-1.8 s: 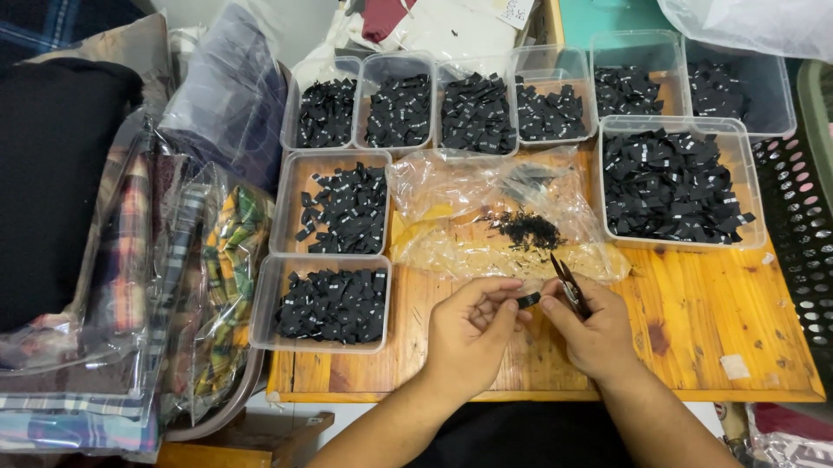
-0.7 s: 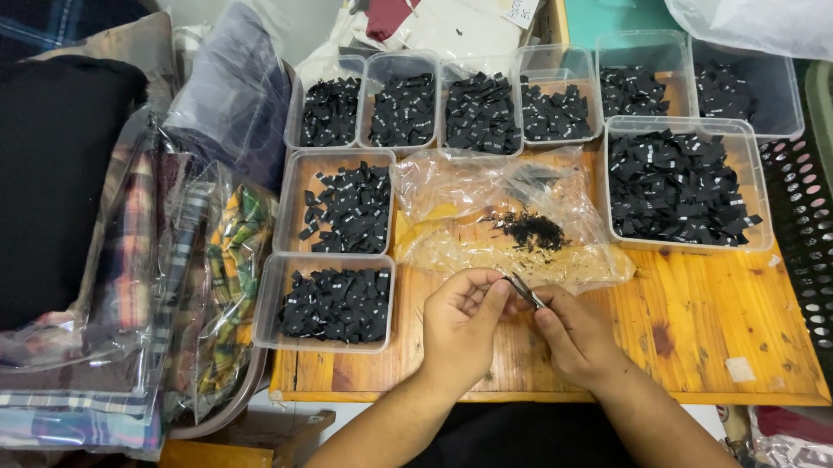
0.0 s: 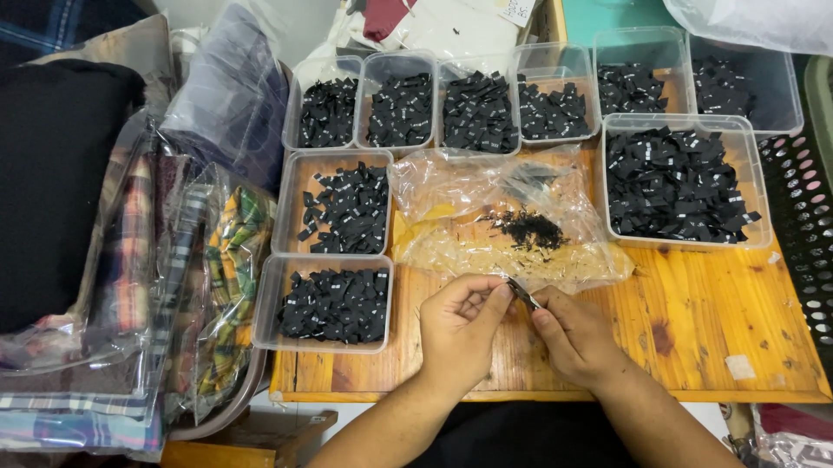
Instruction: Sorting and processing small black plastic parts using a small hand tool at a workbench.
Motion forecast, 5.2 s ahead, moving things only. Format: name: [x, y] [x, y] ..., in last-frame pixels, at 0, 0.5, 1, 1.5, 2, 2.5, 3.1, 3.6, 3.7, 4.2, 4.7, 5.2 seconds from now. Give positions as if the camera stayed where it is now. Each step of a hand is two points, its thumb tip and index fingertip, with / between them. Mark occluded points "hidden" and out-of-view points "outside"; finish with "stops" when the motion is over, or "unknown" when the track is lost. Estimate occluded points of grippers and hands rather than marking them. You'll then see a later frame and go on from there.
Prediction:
black thread snips: [526, 296] [526, 297] [525, 295] [523, 295] [523, 295] [526, 296] [524, 294] [525, 293] [524, 293] [524, 293] [547, 281] [569, 289]
left hand: [507, 290]/[510, 287] [508, 291]/[509, 287] [508, 289]/[509, 285] [505, 287]/[508, 285] [505, 288]/[508, 285] [512, 293]/[516, 291] [511, 292]/[514, 289] [512, 291]/[515, 288] [511, 291]/[515, 289] [510, 288]/[514, 287] [514, 288]/[516, 280] [530, 306]/[531, 280]
right hand: [539, 313]/[524, 312] [537, 313]/[527, 316] [536, 312]/[530, 316] [535, 312]/[532, 319] [536, 312]/[533, 319] [538, 312]/[531, 314] [535, 311]/[531, 314] [536, 311]/[531, 314] [536, 311]/[531, 315] [534, 310]/[529, 309] [558, 296]/[545, 301] [552, 295]/[549, 289]

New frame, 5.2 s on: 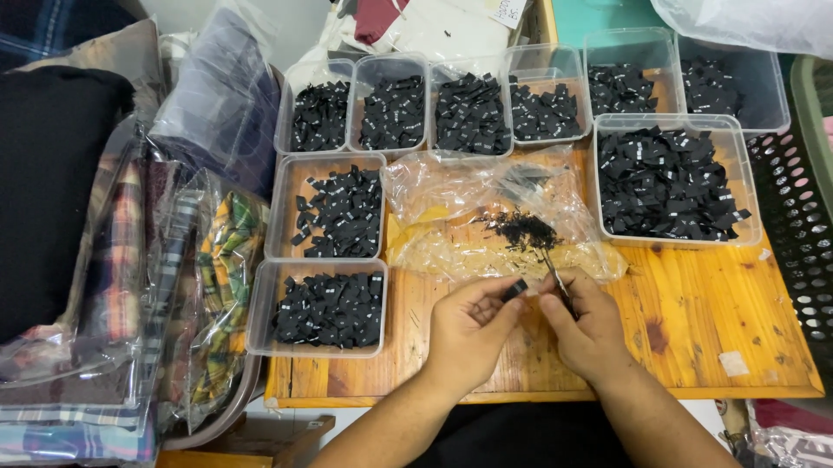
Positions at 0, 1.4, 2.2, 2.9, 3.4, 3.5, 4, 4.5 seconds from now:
black thread snips: [562, 289] [563, 290] [556, 292] [538, 285] [520, 293] stops
left hand: [523, 306]/[524, 281] [524, 305]/[526, 288] [517, 305]/[514, 275] [496, 285]/[504, 281] [500, 289]/[505, 284] stops
right hand: [545, 295]/[542, 289] [541, 297]/[538, 288] [537, 301]/[534, 296] [547, 296]/[524, 304] [530, 311]/[515, 303] [531, 311]/[516, 303] [530, 310]/[522, 309] [530, 310]/[524, 314]

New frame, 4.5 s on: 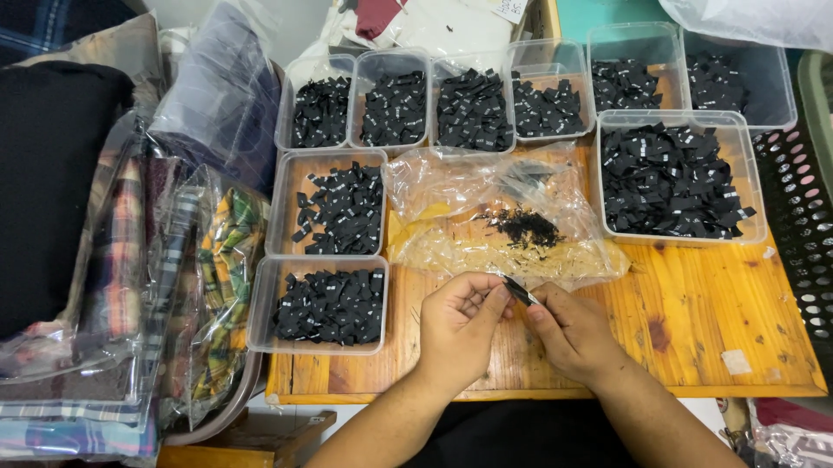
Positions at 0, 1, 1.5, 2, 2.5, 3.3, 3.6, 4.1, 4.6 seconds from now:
black thread snips: [521, 292] [536, 282] [556, 274] [555, 293] [565, 297] [703, 270] [672, 214] [651, 199] [691, 182]
small black size label: [505, 282] [507, 282] [493, 299] [499, 283] hidden hidden hidden hidden hidden
left hand: [506, 290]/[509, 288] [504, 288]/[509, 282] [462, 276]/[501, 266] [501, 288]/[500, 254] [489, 98]/[498, 85] [560, 301]/[566, 269] [543, 287]/[551, 265] [524, 277]/[535, 258] [522, 282]/[531, 264]
right hand: [533, 308]/[526, 312] [550, 298]/[539, 308] [565, 292]/[550, 304] [540, 302]/[547, 285] [541, 301]/[548, 287] [681, 247]/[666, 243] [655, 218]/[650, 209] [634, 217]/[637, 221] [655, 193]/[653, 201]

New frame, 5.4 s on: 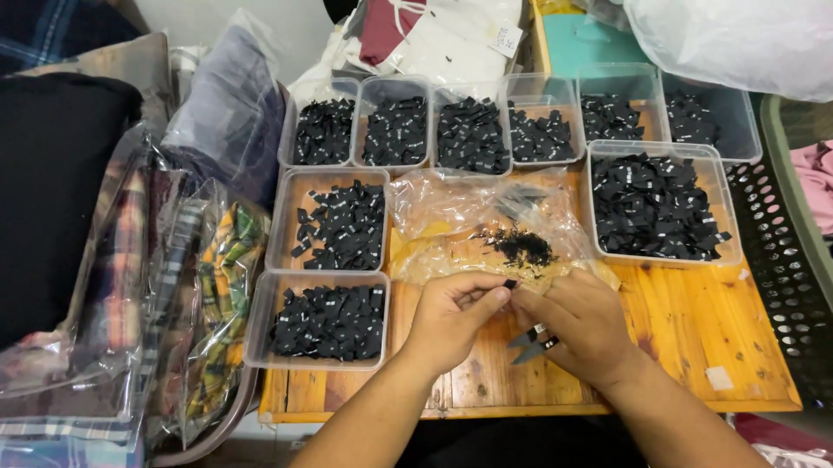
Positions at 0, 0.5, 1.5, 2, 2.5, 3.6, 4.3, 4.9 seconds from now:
black thread snips: [536, 343] [535, 300] [526, 307] [525, 309] [525, 307] [525, 295] [521, 300] [521, 301]
left hand: [507, 288]/[514, 275] [503, 291]/[506, 285] [512, 300]/[517, 299] [512, 302]/[518, 301] [513, 301]/[518, 300] [506, 288]/[513, 284] [508, 290]/[515, 285] [512, 299]/[517, 298]
right hand: [520, 318]/[507, 292] [542, 310]/[534, 335] [532, 323]/[527, 331] [531, 322]/[528, 335] [532, 320]/[527, 330] [539, 308]/[523, 332] stops

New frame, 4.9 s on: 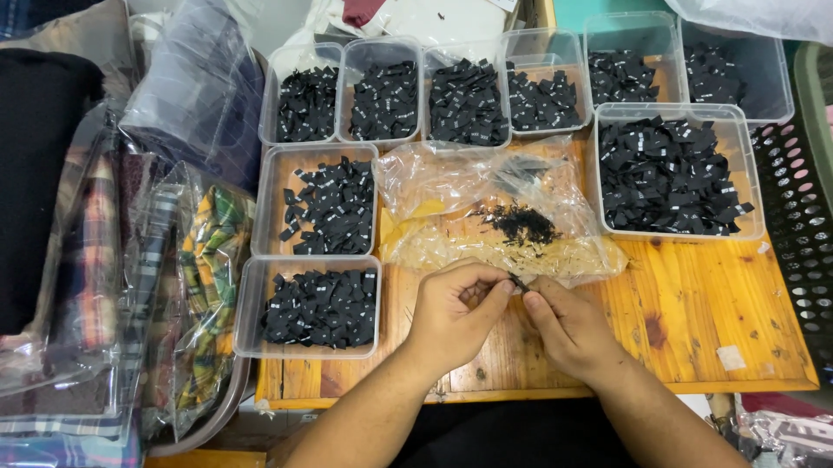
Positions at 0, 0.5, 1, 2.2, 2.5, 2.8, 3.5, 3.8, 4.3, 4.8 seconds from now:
black thread snips: [519, 283] [520, 285] [543, 276] [561, 284] [566, 281] [558, 284] [574, 275] [574, 270] [577, 275] [594, 279]
small black size label: [510, 278] [510, 279] [512, 274] [512, 270] [519, 276] [518, 285] [512, 273] [504, 272] [434, 273] hidden
left hand: [508, 284]/[513, 283] [508, 284]/[511, 286] [503, 274]/[511, 263] [508, 280]/[507, 254] [516, 286]/[515, 262] [523, 295]/[530, 278] [509, 278]/[505, 267] [498, 275]/[496, 262] [411, 278]/[411, 255] [334, 234]/[338, 212]
right hand: [535, 290]/[527, 318] [532, 294]/[528, 319] [556, 286]/[531, 300] [530, 290]/[530, 276] [533, 285]/[533, 279] [531, 295]/[531, 290] [552, 285]/[542, 269] [550, 281]/[542, 266] [553, 283]/[544, 269] [567, 278]/[559, 271]

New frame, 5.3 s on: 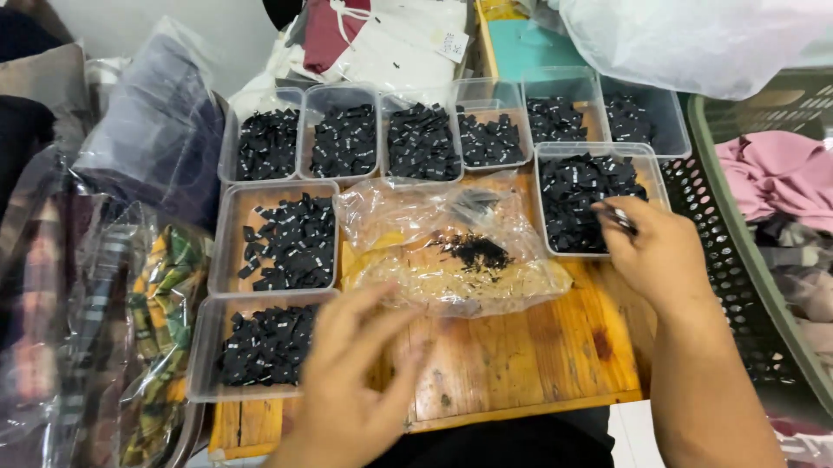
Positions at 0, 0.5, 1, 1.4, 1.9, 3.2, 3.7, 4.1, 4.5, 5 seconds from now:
black thread snips: [621, 220] [590, 216] [594, 211] [594, 211] [550, 234] [548, 245] [543, 261] [487, 346] [492, 343] [480, 280]
small black size label: hidden hidden hidden hidden hidden [515, 250] [479, 269] [459, 263] stops
left hand: [429, 347]/[430, 302] [464, 317]/[469, 285] [458, 312]/[465, 284] [456, 312]/[464, 288] [519, 328]/[526, 302] [463, 271]/[470, 254] [466, 281]/[469, 263] [452, 275]/[455, 257] [454, 275]/[452, 261] [454, 273]/[459, 266]
right hand: [607, 225]/[595, 209] [592, 226]/[594, 214] [591, 226]/[589, 205] [591, 222]/[592, 210] [538, 251]/[545, 237] [512, 260]/[514, 255] [499, 278]/[505, 268] [485, 352]/[462, 333] [477, 350]/[476, 328] [489, 295]/[487, 309]

